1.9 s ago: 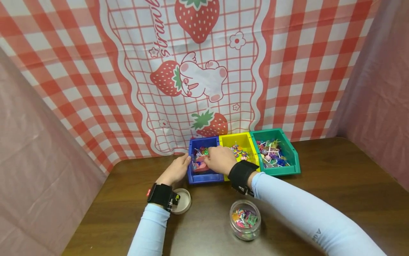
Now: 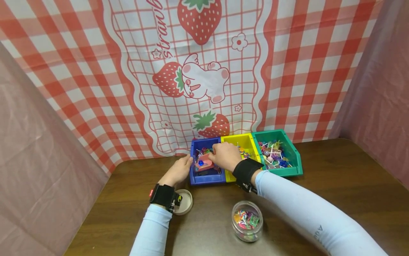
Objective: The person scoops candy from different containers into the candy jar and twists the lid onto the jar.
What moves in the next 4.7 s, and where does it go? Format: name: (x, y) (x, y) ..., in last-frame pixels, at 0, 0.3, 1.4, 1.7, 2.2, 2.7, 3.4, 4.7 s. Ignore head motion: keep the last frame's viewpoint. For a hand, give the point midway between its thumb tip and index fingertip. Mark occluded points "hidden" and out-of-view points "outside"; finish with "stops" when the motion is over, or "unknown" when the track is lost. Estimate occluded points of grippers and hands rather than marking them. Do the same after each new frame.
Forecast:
pink plastic scoop: (205, 163) (205, 167) (205, 167) (206, 165) (204, 168) (204, 168) (207, 160) (213, 153)
scoopful of lollipops with a round blue one: (201, 164) (202, 167) (201, 167) (201, 165) (201, 169) (201, 169) (202, 159) (207, 151)
right hand: (216, 155) (215, 158) (219, 159) (219, 157) (214, 158) (214, 163) (221, 157) (228, 153)

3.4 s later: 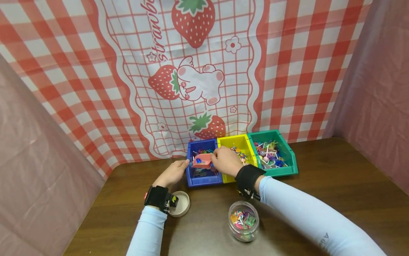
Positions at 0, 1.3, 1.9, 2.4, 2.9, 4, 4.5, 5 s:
pink plastic scoop: (203, 161) (209, 154) (226, 171) (238, 192) (249, 201) (253, 197) (267, 149) (279, 152)
scoopful of lollipops with a round blue one: (199, 161) (204, 152) (226, 171) (238, 191) (248, 200) (237, 217) stops
right hand: (217, 158) (224, 154) (243, 168) (252, 182) (258, 188) (262, 185) (282, 148) (283, 146)

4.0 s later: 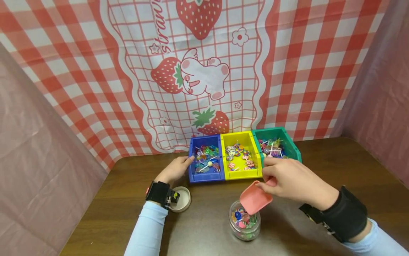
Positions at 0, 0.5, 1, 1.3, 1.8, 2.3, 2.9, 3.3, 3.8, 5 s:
pink plastic scoop: (256, 197) (272, 148) (284, 151) (284, 155) (285, 158) (280, 158) (277, 157) stops
right hand: (266, 185) (288, 147) (289, 145) (284, 150) (283, 151) (288, 154) (292, 152) (291, 153) (286, 160) (287, 159)

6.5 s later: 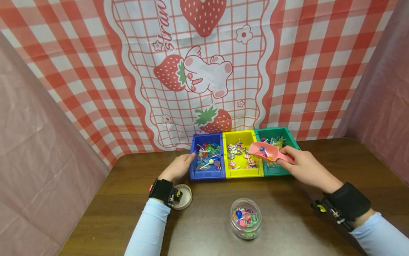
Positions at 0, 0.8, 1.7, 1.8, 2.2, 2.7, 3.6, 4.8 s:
pink plastic scoop: (268, 152) (258, 202) (257, 204) (257, 205) (257, 205) (259, 200) (288, 158) (275, 154)
scoopful of teal, purple and orange lollipops: (264, 151) (255, 207) (255, 207) (255, 208) (242, 217) (239, 214) stops
right hand: (279, 159) (273, 199) (272, 199) (271, 200) (270, 200) (273, 195) (294, 153) (286, 156)

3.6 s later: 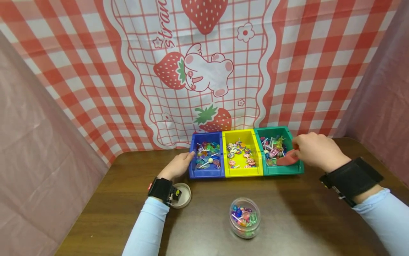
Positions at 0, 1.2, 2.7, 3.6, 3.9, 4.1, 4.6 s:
pink plastic scoop: (288, 158) (275, 154) (277, 151) (285, 140) (289, 136) (289, 136) (273, 155)
scoopful of purple, yellow and pink lollipops: hidden hidden (272, 154) (279, 137) (283, 134) (283, 133) (268, 155)
right hand: (294, 153) (285, 156) (288, 155) (299, 146) (302, 145) (301, 145) (290, 162)

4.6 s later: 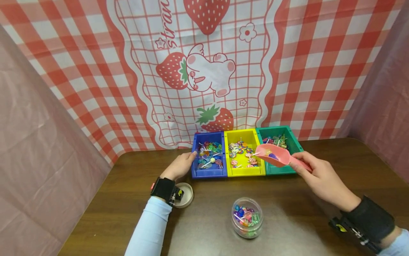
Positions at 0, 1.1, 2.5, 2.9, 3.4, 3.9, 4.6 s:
pink plastic scoop: (275, 155) (264, 203) (265, 202) (279, 162) (290, 159) (291, 139) (280, 137)
scoopful of purple, yellow and pink lollipops: (270, 155) (261, 206) (244, 213) stops
right hand: (292, 162) (281, 203) (279, 201) (295, 166) (304, 159) (299, 140) (285, 139)

